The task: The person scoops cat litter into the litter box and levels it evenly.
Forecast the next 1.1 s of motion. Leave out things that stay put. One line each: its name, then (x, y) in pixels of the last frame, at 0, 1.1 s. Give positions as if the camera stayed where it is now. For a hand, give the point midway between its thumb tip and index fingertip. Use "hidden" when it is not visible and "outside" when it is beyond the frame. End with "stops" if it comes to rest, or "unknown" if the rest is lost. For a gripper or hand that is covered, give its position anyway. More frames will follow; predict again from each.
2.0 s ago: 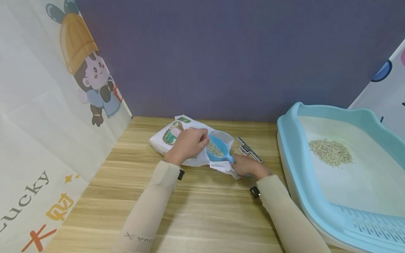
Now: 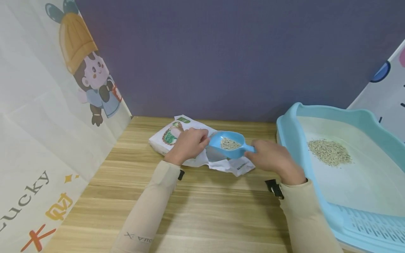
blue plastic litter scoop: (231, 145) (245, 131)
right hand: (251, 156) (265, 148)

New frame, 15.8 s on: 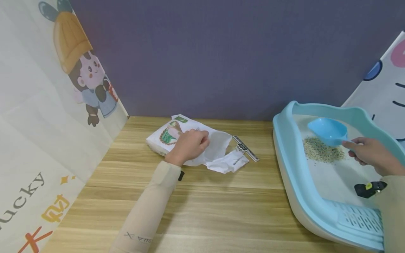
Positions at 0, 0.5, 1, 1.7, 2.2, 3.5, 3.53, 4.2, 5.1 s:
blue plastic litter scoop: hidden (334, 124) (338, 114) (264, 133) (238, 151) (215, 154) (215, 154) (213, 153) (211, 150)

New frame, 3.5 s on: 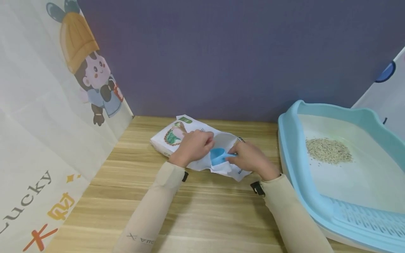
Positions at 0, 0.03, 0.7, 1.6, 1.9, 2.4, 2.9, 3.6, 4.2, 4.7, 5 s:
blue plastic litter scoop: (220, 156) (220, 156) (217, 154) (215, 151) (215, 151) (218, 149) (219, 150) (218, 150) (219, 151) (223, 147) (227, 146)
right hand: (229, 158) (229, 158) (223, 159) (219, 157) (220, 157) (230, 158) (232, 159) (231, 161) (230, 160) (237, 155) (244, 156)

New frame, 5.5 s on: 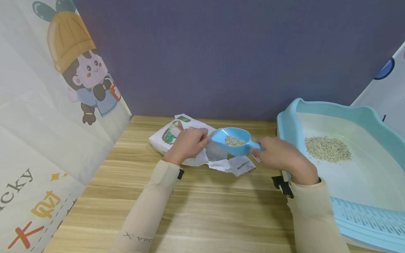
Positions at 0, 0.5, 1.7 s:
blue plastic litter scoop: (235, 141) (252, 125) (256, 129)
left hand: (206, 140) (205, 140) (198, 149)
right hand: (256, 154) (273, 142) (276, 153)

